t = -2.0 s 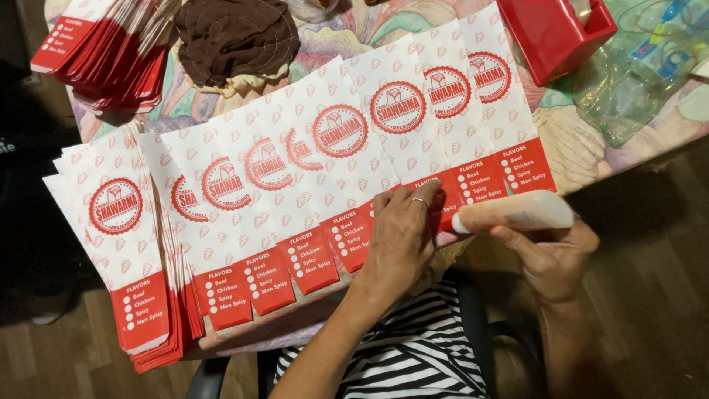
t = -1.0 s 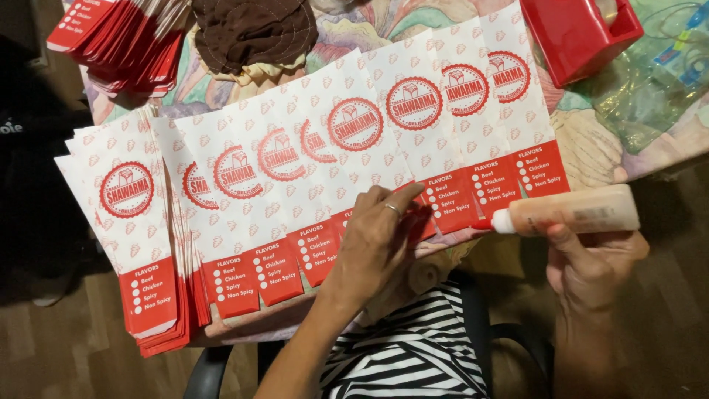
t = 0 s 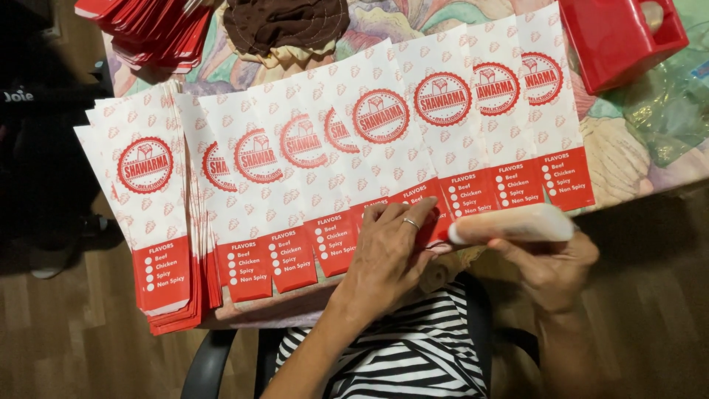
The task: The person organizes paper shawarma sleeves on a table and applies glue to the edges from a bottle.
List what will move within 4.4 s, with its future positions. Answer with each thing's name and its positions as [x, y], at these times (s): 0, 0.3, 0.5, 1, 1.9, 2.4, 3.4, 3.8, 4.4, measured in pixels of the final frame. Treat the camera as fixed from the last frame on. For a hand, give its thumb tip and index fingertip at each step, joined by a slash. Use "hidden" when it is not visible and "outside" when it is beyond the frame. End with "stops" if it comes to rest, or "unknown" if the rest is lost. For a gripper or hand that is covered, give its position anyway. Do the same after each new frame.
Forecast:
glue bottle with red nozzle: [512, 225] [520, 223] [538, 222] [527, 219] [519, 220] [443, 235] [472, 236] [441, 238] [452, 238]
left hand: [433, 252]/[433, 202] [439, 243]/[429, 201] [430, 233]/[429, 199] [413, 228]/[428, 197] [385, 229]/[383, 205] [385, 265]/[379, 209] [382, 245]/[375, 208] [364, 247]/[374, 207] [365, 251]/[377, 210]
right hand: [479, 235]/[475, 224] [488, 231]/[483, 220] [519, 233]/[542, 217] [498, 227]/[496, 218] [505, 232]/[531, 206] [423, 252]/[432, 236] [449, 251]/[440, 234] [417, 253]/[410, 238] [428, 253]/[421, 235]

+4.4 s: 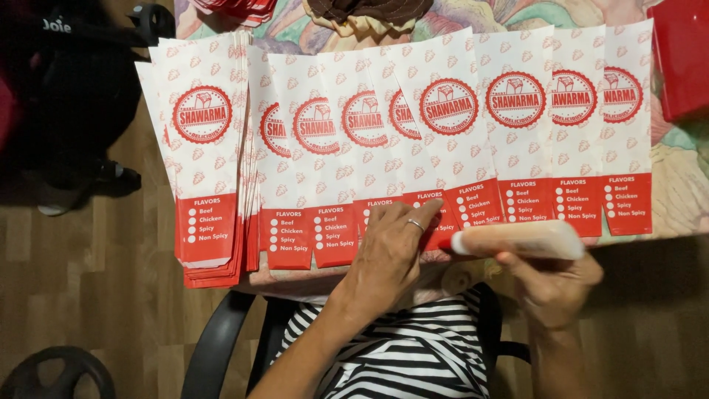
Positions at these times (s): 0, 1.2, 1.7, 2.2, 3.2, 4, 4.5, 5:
glue bottle with red nozzle: [517, 241] [469, 236] [454, 238] [461, 244] [486, 239] [388, 240] [444, 239] [402, 240]
left hand: [413, 240]/[437, 201] [377, 259]/[378, 208] [384, 255]/[377, 209] [378, 240]/[376, 207] [355, 247]/[380, 207] [317, 267]/[313, 214] [330, 258]/[312, 210] [305, 248]/[310, 212]
right hand: [491, 252]/[479, 233] [444, 250]/[434, 232] [432, 250]/[436, 238] [446, 256]/[467, 245] [464, 247]/[453, 236] [376, 263]/[397, 239] [429, 250]/[450, 239] [391, 260]/[414, 251]

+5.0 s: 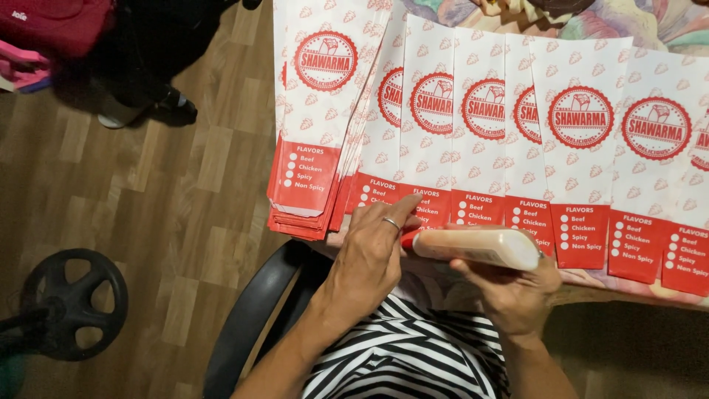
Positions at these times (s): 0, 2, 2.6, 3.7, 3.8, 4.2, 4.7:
glue bottle with red nozzle: [476, 246] [468, 230] [454, 229] [435, 224] [422, 220] [645, 238] outside
left hand: [395, 229]/[416, 194] [352, 233]/[373, 181] [365, 233]/[374, 178] [350, 222]/[377, 181] [345, 224]/[379, 180] [365, 219]/[388, 179] [503, 258]/[541, 217]
right hand: [459, 263]/[487, 261] [465, 246]/[475, 242] [470, 233]/[421, 226] [417, 242]/[449, 226] [402, 239]/[430, 231] [632, 252]/[644, 246] outside

